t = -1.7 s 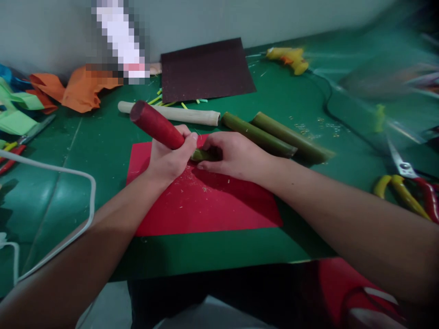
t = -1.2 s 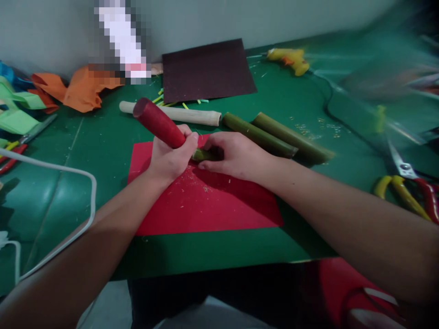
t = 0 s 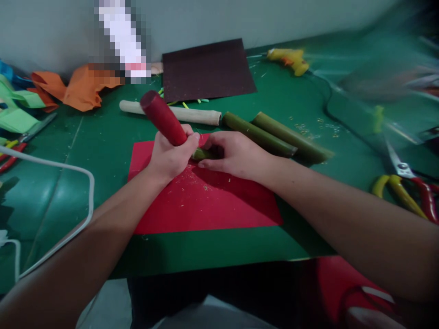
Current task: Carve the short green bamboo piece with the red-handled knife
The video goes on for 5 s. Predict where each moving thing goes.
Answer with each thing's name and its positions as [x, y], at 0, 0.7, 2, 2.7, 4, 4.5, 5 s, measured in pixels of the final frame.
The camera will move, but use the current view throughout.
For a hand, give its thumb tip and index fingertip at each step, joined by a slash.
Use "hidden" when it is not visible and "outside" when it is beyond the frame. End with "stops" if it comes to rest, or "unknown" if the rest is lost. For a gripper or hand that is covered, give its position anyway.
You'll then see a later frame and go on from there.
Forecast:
red-handled carving knife: [168, 124] [166, 126] [172, 128] [176, 124] [160, 140] stops

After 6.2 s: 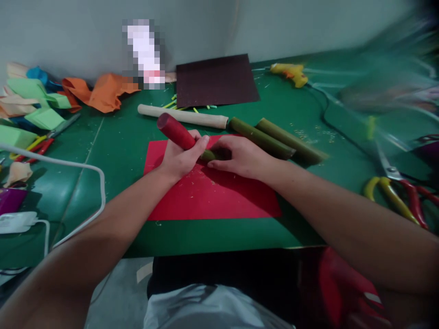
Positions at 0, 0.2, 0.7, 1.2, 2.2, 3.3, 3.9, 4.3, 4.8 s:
red-handled carving knife: [181, 136] [181, 140] [181, 145] [180, 151] [183, 144] [180, 141] [178, 141] [182, 137] [180, 137]
left hand: [215, 134]/[197, 153] [213, 136]/[199, 152] [207, 140]/[201, 152] [207, 142]/[203, 156] [208, 143]/[199, 157] [207, 142]/[199, 155] [206, 136]/[201, 150] [208, 141]/[200, 153] [207, 142]/[199, 154]

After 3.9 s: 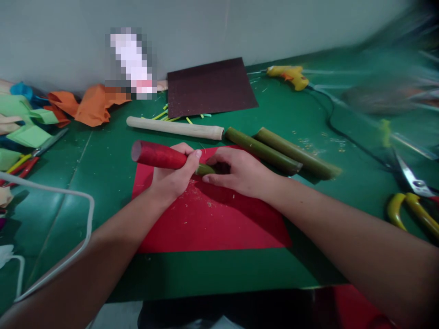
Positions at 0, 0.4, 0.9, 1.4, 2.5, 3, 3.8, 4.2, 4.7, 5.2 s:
red-handled carving knife: [167, 158] [171, 155] [169, 155] [171, 154] [174, 151] [176, 151] [155, 149] [158, 159] [172, 167] [219, 158]
short green bamboo piece: [206, 170] [206, 169] [205, 169] [205, 170] [205, 170] [206, 170] [204, 169] [202, 176] [203, 180] [203, 180]
left hand: [198, 151]/[194, 167] [201, 157]/[193, 172] [200, 158]/[192, 172] [200, 156]/[192, 170] [201, 158]/[191, 171] [202, 157]/[191, 171] [194, 147]/[186, 167] [195, 154]/[187, 170] [206, 160]/[195, 169] [206, 170]/[205, 151]
right hand: [204, 176]/[206, 170] [203, 177]/[206, 170] [202, 177]/[205, 171] [202, 175]/[205, 171] [202, 175]/[205, 171] [202, 176]/[205, 172] [203, 176]/[205, 171] [211, 180]/[202, 171] [193, 184]/[191, 156] [211, 166]/[204, 149]

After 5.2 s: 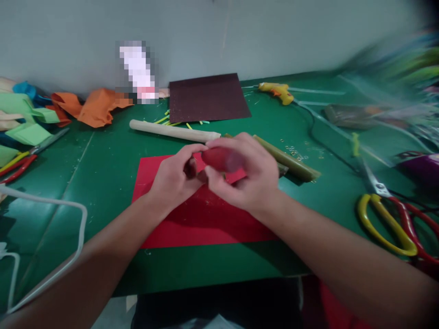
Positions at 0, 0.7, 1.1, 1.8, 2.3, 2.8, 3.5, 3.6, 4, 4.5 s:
red-handled carving knife: [218, 158] [250, 139] [250, 151] [247, 154] [249, 150] stops
left hand: [205, 171]/[204, 153] [185, 153]/[188, 140] [182, 149]/[184, 138] [201, 177]/[201, 172] [206, 179]/[203, 171] stops
right hand: [211, 165]/[206, 150] [230, 133]/[246, 133] [215, 147]/[222, 147] [213, 152]/[221, 158] [215, 157]/[223, 161] [217, 154]/[223, 158] [218, 152]/[223, 158] [218, 152]/[222, 157] [218, 152]/[222, 159] [217, 154]/[222, 161]

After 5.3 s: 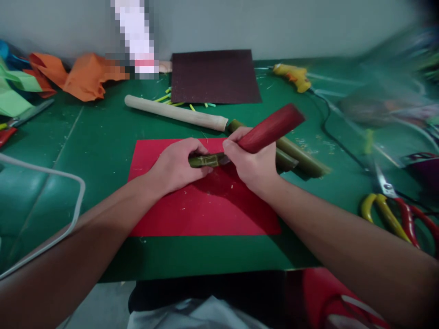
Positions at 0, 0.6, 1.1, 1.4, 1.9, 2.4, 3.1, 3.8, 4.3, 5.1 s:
left hand: [211, 167]/[205, 158] [209, 165]/[204, 159] [208, 163]/[204, 157] [205, 163]/[204, 158] [208, 166]/[207, 157] [206, 166]/[207, 158] [206, 166]/[208, 158] [206, 167]/[209, 157] [206, 167]/[209, 157] [209, 158]/[223, 134]

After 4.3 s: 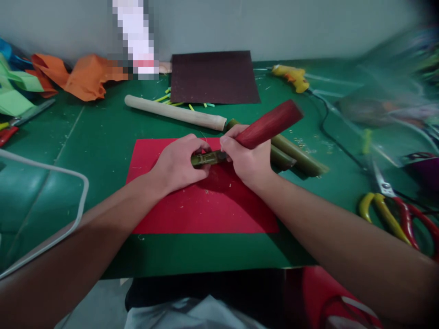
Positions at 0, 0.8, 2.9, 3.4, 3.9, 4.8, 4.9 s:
red-handled carving knife: [259, 131] [261, 131] [275, 147] [261, 137] [255, 135] [261, 134] [260, 138]
left hand: [204, 166]/[208, 157] [207, 157]/[220, 133] unknown
right hand: [221, 137]/[226, 147] [220, 133]/[226, 142] [228, 152]/[230, 152] [222, 137]/[226, 145] stops

